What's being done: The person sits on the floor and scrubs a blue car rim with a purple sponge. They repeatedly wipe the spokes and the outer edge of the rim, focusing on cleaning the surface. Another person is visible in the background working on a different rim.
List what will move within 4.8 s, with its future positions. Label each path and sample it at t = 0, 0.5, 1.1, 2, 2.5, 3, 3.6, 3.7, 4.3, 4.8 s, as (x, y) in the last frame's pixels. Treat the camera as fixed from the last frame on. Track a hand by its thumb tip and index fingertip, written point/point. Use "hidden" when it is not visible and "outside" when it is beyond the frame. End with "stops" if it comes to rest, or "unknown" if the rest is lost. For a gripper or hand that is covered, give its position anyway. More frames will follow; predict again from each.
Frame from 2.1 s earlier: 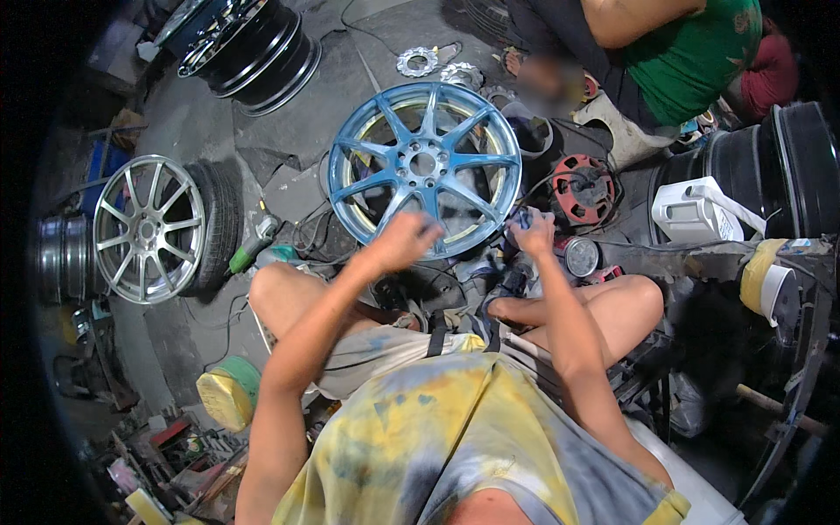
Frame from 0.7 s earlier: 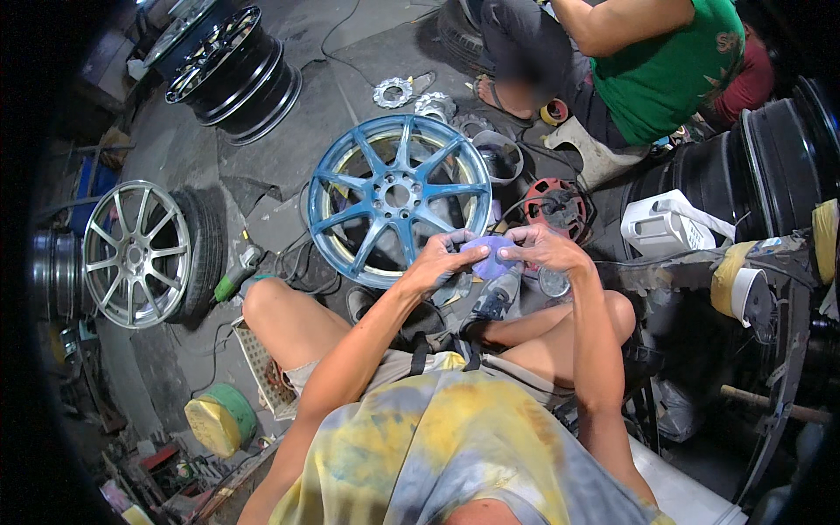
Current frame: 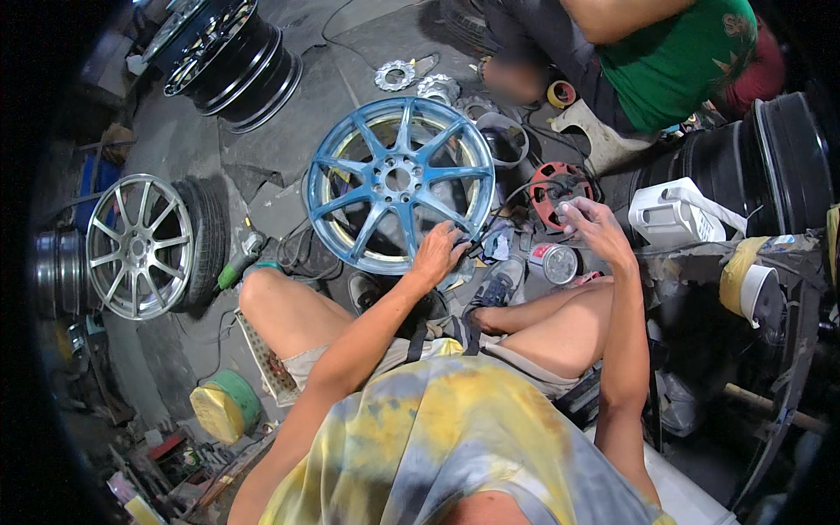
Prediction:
purple sponge: (463, 238) (459, 236) (465, 227) (470, 228) (467, 231) (467, 229) (460, 223) (457, 231) (470, 225) (486, 194)
left hand: (467, 245)/(460, 235) (454, 252)/(458, 237) (463, 242)/(463, 231) (456, 252)/(466, 235) (454, 255)/(465, 237) (453, 253)/(463, 236) (452, 245)/(459, 231) (451, 251)/(457, 238) (468, 237)/(468, 230) (490, 201)/(487, 197)
right hand: (562, 207)/(563, 219) (555, 225)/(562, 229) (552, 225)/(559, 228) (548, 227)/(555, 229) (550, 231)/(556, 232) (550, 229)/(555, 234) (548, 228)/(556, 236) (548, 231)/(557, 239) (543, 226)/(553, 233) (551, 232)/(563, 240)

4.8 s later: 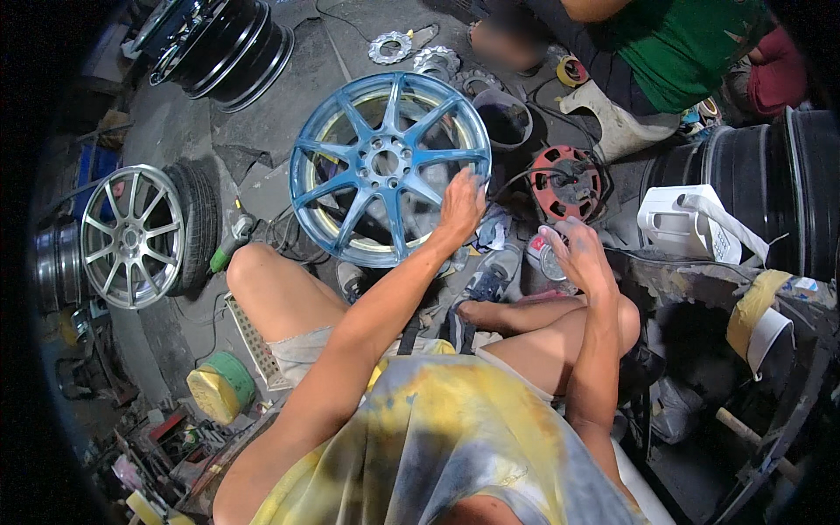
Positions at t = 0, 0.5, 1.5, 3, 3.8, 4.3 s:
purple sponge: (479, 180) (477, 160) (482, 167) (472, 165) (472, 173) (469, 163)
left hand: (482, 188)/(480, 183) (480, 172)/(478, 165) (477, 177)/(476, 174) (475, 173)/(472, 169) (474, 180)/(470, 176) (471, 169)/(470, 163)

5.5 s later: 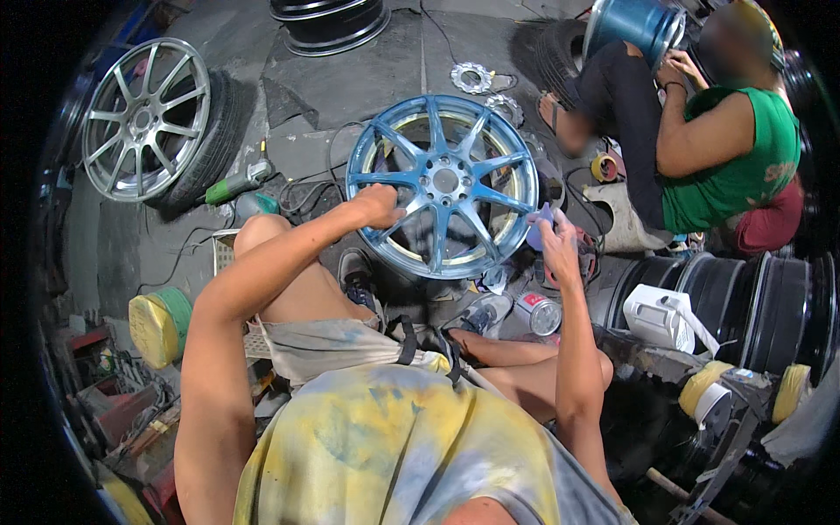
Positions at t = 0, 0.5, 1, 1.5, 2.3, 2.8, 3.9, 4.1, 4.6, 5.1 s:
purple sponge: (539, 228) (522, 202) (478, 255) (448, 151) (472, 207) (466, 278) (496, 272) (465, 271) stops
left hand: (410, 216)/(392, 209) (427, 208)/(397, 218) (412, 153)/(396, 158) (415, 154)/(396, 159) (416, 155)/(396, 159) (416, 154)/(395, 160) (417, 154)/(398, 159) stops
right hand: (536, 219)/(540, 223) (510, 196)/(521, 198) (470, 255)/(473, 242) (442, 159)/(442, 147) (467, 215)/(465, 205) (458, 279)/(466, 282) (487, 275)/(489, 275) (462, 279)/(464, 278) stops

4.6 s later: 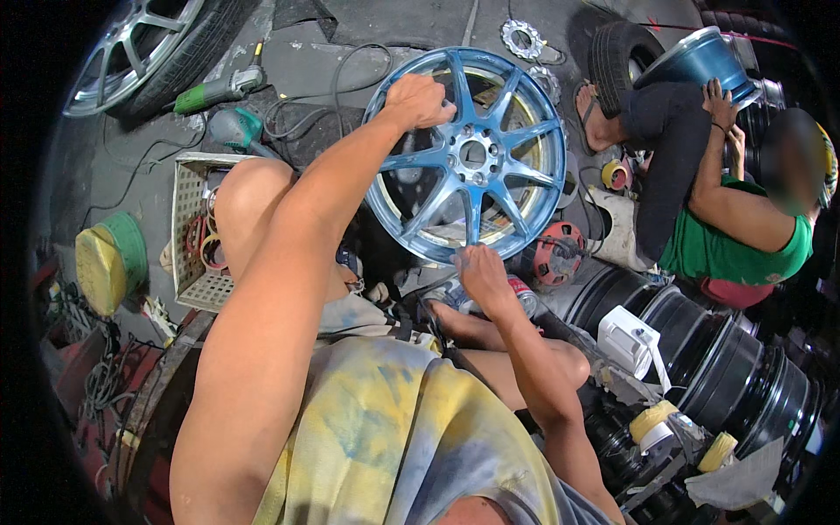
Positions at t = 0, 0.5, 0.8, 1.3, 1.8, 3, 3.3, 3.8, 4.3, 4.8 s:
purple sponge: (463, 256) (475, 259) (465, 250) (463, 249) (499, 279) (457, 245) (458, 248) (452, 248) (443, 245) (429, 244)
right hand: (460, 258)/(467, 257) (472, 261)/(474, 259) (460, 255)/(463, 260) (462, 256)/(466, 259) (490, 283)/(488, 279) (457, 258)/(453, 252) (460, 261)/(456, 255) (443, 257)/(441, 251) (434, 252)/(432, 245) (427, 244)/(426, 245)

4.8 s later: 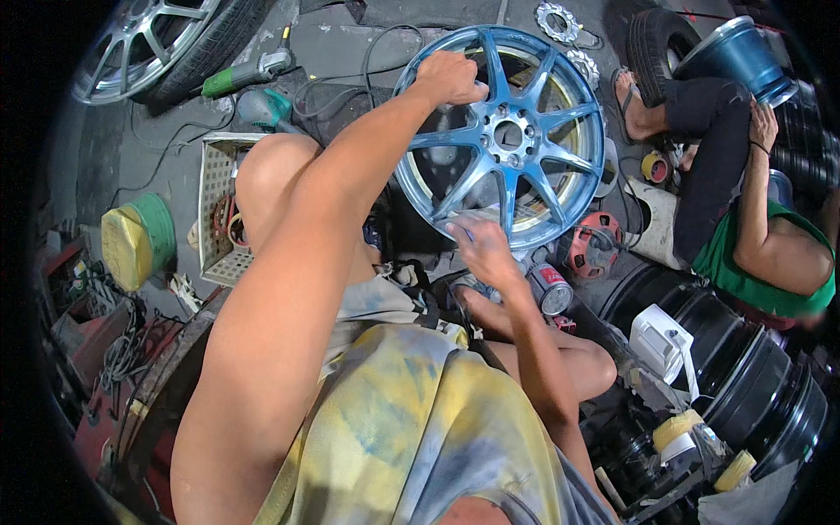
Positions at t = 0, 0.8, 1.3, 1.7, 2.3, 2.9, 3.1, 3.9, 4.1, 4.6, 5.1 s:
purple sponge: (459, 228) (463, 238) (454, 238) (446, 235) (463, 223) (454, 226) (468, 240) (513, 249) (480, 249) (501, 251) (476, 232)
right hand: (457, 228)/(457, 229) (463, 251)/(454, 228) (454, 249)/(450, 231) (447, 245)/(445, 233) (461, 232)/(460, 230) (455, 242)/(449, 231) (462, 247)/(456, 236) (508, 261)/(503, 251) (477, 257)/(474, 248) (499, 252)/(495, 241) (475, 242)/(477, 241)

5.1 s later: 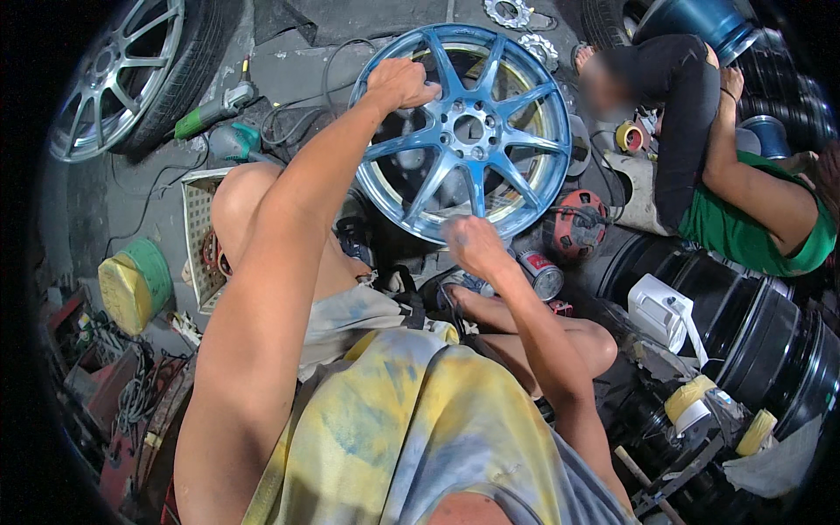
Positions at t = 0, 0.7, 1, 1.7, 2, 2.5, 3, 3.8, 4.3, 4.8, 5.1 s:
purple sponge: (453, 228) (527, 241) (519, 219) (532, 209) (529, 209) (510, 217) (501, 236) (520, 222) (506, 245) (508, 234) (513, 237)
left hand: (437, 89)/(410, 85) (436, 88)/(410, 91) (441, 104)/(423, 91) (472, 101)/(446, 84) (483, 105)/(453, 88) (474, 108)/(453, 87) (471, 110)/(445, 92) (471, 115)/(447, 96) (460, 111)/(440, 93) stops
right hand: (453, 238)/(455, 237) (526, 241)/(529, 227) (507, 222)/(513, 220) (528, 215)/(529, 216) (521, 218)/(521, 220) (509, 226)/(514, 226) (508, 246)/(502, 235) (516, 235)/(517, 239) (506, 248)/(506, 242) (514, 231)/(517, 226) (516, 236)/(518, 230)

